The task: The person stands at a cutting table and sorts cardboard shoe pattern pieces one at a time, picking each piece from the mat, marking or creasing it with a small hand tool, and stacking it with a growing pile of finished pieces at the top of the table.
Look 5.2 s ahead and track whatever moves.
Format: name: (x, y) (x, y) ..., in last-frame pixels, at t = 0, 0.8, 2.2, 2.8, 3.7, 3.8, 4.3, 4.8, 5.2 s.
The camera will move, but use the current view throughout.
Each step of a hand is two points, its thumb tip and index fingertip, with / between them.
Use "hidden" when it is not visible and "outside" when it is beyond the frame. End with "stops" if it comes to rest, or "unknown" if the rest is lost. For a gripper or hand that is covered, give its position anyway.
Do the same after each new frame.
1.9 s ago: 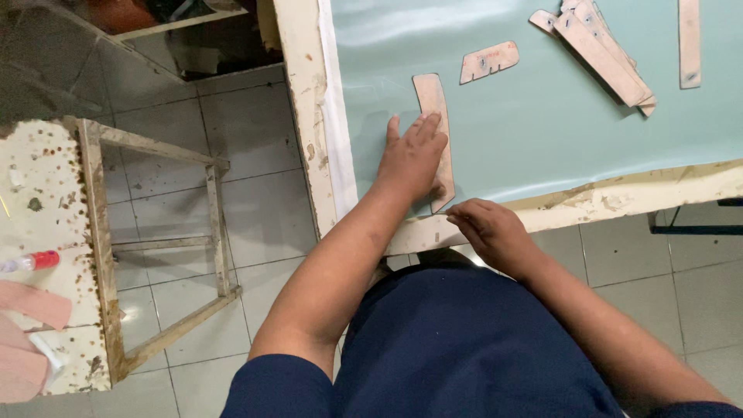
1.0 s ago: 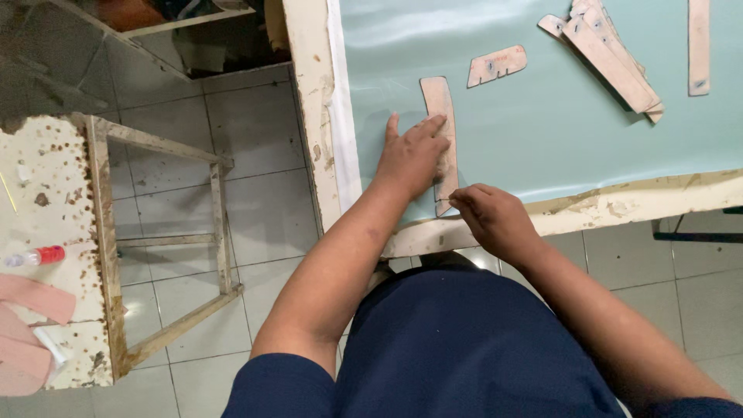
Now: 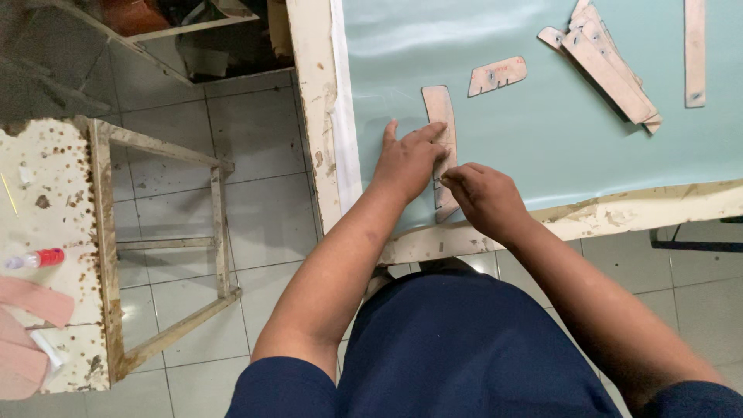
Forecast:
long curved notched cardboard pattern piece: (446, 152) (446, 152) (481, 154) (482, 154) (484, 155) stops
thin marking tool: (442, 179) hidden (513, 174) hidden hidden hidden hidden hidden hidden
left hand: (436, 155)/(444, 156) (474, 199)/(449, 147) (479, 202)/(477, 153) (475, 194)/(475, 157) (480, 196)/(481, 158) (481, 196)/(482, 158) (484, 197)/(483, 157) (486, 198)/(485, 159) (484, 201)/(489, 168)
right hand: (446, 184)/(447, 179) (493, 112)/(491, 85) (502, 182)/(505, 170) (504, 200)/(503, 168) (507, 202)/(506, 169) stops

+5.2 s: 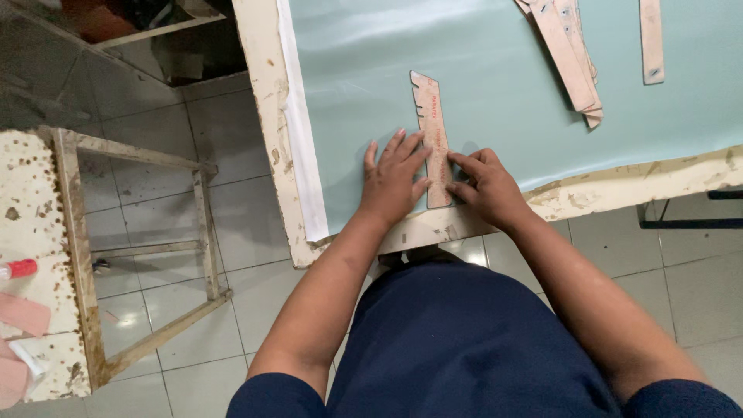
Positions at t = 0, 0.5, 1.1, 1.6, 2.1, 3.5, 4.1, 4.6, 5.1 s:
long curved notched cardboard pattern piece: (434, 140) (433, 137) (428, 126) stops
thin marking tool: hidden hidden (440, 124) hidden hidden (403, 51) (436, 66) (457, 169) (456, 201)
left hand: (428, 184)/(430, 149) (425, 179)/(425, 142) (451, 192)/(432, 156) (445, 182)/(438, 166) (437, 169)/(433, 160) (434, 159)/(432, 152) (432, 160)/(432, 121) (432, 170)/(433, 132) (438, 181)/(436, 139)
right hand: (452, 189)/(451, 155) (452, 185)/(448, 150) (448, 128)/(448, 124) (415, 145)/(419, 144) (415, 103)/(419, 104) (407, 49)/(407, 48) (442, 61)/(444, 60) (464, 173)/(465, 168) (467, 208)/(466, 200)

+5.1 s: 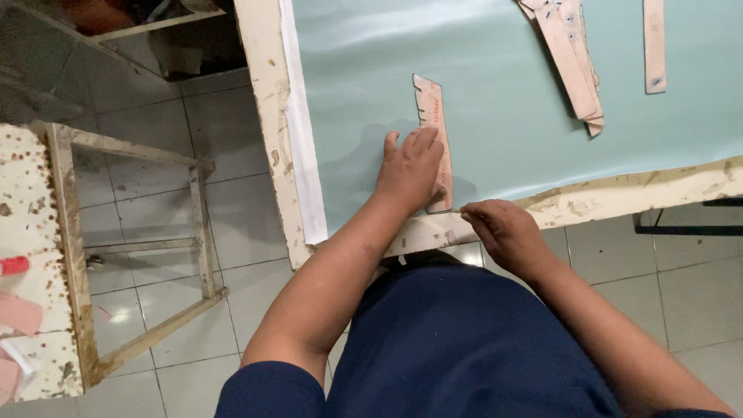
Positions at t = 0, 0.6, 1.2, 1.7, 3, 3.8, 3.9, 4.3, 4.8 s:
long curved notched cardboard pattern piece: (439, 144) (439, 144) (439, 144) (431, 144) (495, 140) (507, 138) (509, 138) (515, 137) (527, 136)
thin marking tool: (457, 211) (435, 213) (426, 157) hidden hidden hidden hidden hidden hidden
left hand: (439, 189)/(439, 147) (435, 184)/(436, 149) (419, 156)/(431, 155) (433, 173)/(417, 159) (464, 190)/(463, 134) stops
right hand: (468, 218)/(467, 210) (443, 223)/(442, 215) (432, 166)/(431, 161) (471, 170)/(454, 171) (494, 194)/(491, 160) stops

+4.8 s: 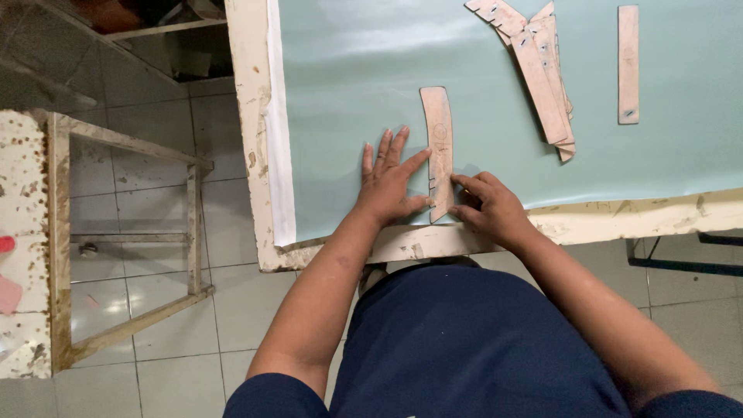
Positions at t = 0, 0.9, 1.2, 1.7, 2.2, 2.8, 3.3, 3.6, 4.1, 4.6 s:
thin marking tool: hidden (450, 135) hidden hidden hidden (439, 78) (455, 159) (457, 200) (443, 221) (436, 222)
left hand: (427, 206)/(429, 152) (452, 195)/(435, 160) (456, 205)/(449, 189) (450, 195)/(445, 191) (439, 170)/(439, 164) (430, 182)/(438, 146) (431, 185)/(435, 150) (434, 198)/(435, 156) (435, 199)/(437, 158) (431, 195)/(437, 162)
right hand: (452, 211)/(453, 175) (458, 144)/(456, 138) (422, 158)/(427, 159) (418, 143)/(423, 140) (409, 71)/(414, 72) (441, 68)/(444, 68) (461, 162)/(464, 158) (466, 206)/(466, 202) (453, 224)/(453, 217) (441, 228)/(442, 221)

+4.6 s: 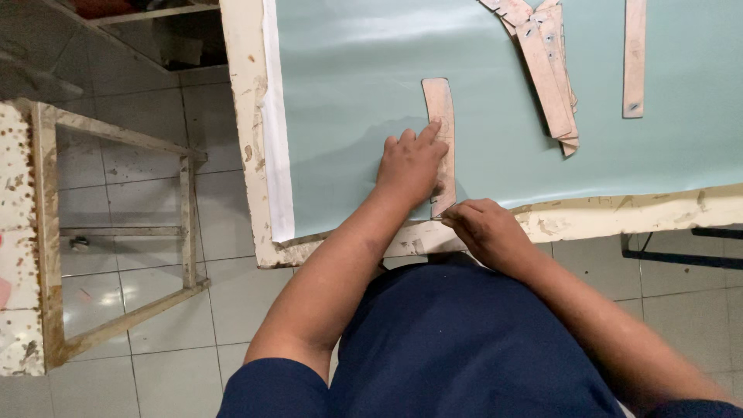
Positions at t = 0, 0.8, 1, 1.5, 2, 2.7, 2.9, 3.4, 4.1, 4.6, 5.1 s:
long curved notched cardboard pattern piece: (443, 146) (443, 146) (443, 146) (443, 146) (443, 146) (464, 133) (532, 173) (486, 141) (486, 144) (486, 146) (490, 139)
thin marking tool: (441, 218) (440, 185) (441, 183) (441, 171) (474, 180) (520, 193) (533, 197) (521, 188) (506, 177) stops
left hand: (434, 190)/(441, 155) (428, 165)/(441, 153) (428, 163)/(442, 153) (425, 157)/(440, 153) (423, 159)/(441, 153) (459, 173)/(449, 157) (470, 152)/(477, 148) (460, 178)/(470, 148) (463, 178)/(471, 155) (469, 185)/(471, 149) (455, 164)/(470, 146)
right hand: (447, 224)/(447, 218) (447, 191)/(449, 186) (447, 184)/(451, 180) (447, 175)/(448, 171) (439, 164)/(440, 160) (486, 180)/(465, 180) (533, 155)/(508, 174) (490, 179)/(504, 168) (483, 186)/(499, 174) (484, 192)/(495, 161) (496, 195)/(494, 158)

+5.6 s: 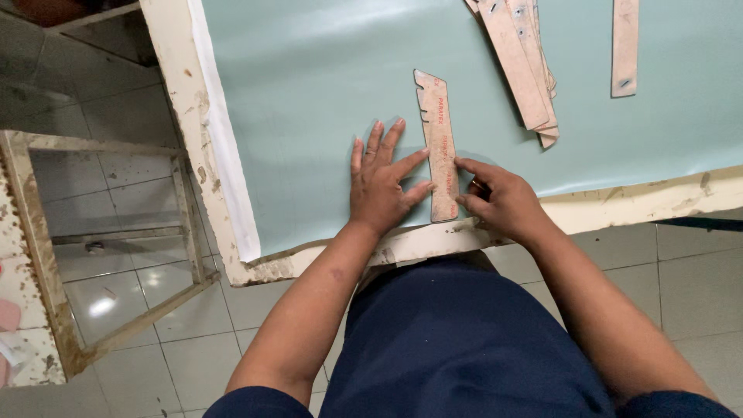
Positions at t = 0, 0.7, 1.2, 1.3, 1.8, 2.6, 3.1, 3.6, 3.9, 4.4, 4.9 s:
long curved notched cardboard pattern piece: (439, 146) (435, 148) (435, 151) (434, 151) (433, 153) (416, 153) stops
thin marking tool: (477, 185) (473, 188) (473, 188) (473, 188) (473, 189) (457, 163) hidden hidden hidden hidden hidden
left hand: (431, 186)/(428, 152) (427, 187)/(425, 155) (418, 181)/(424, 157) (409, 177)/(425, 157) (427, 195)/(424, 156) (431, 206)/(436, 183) (440, 207)/(436, 174) (438, 206)/(435, 187) (433, 200)/(435, 185) (430, 198)/(435, 179) (429, 198)/(431, 185)
right hand: (461, 200)/(459, 159) (457, 204)/(457, 162) (456, 205)/(455, 163) (456, 205)/(456, 164) (457, 206)/(455, 163) (458, 166)/(453, 153) (411, 164)/(420, 160) (410, 126)/(415, 119) (410, 122)/(417, 118) (405, 99)/(411, 97) (400, 77)/(407, 74)

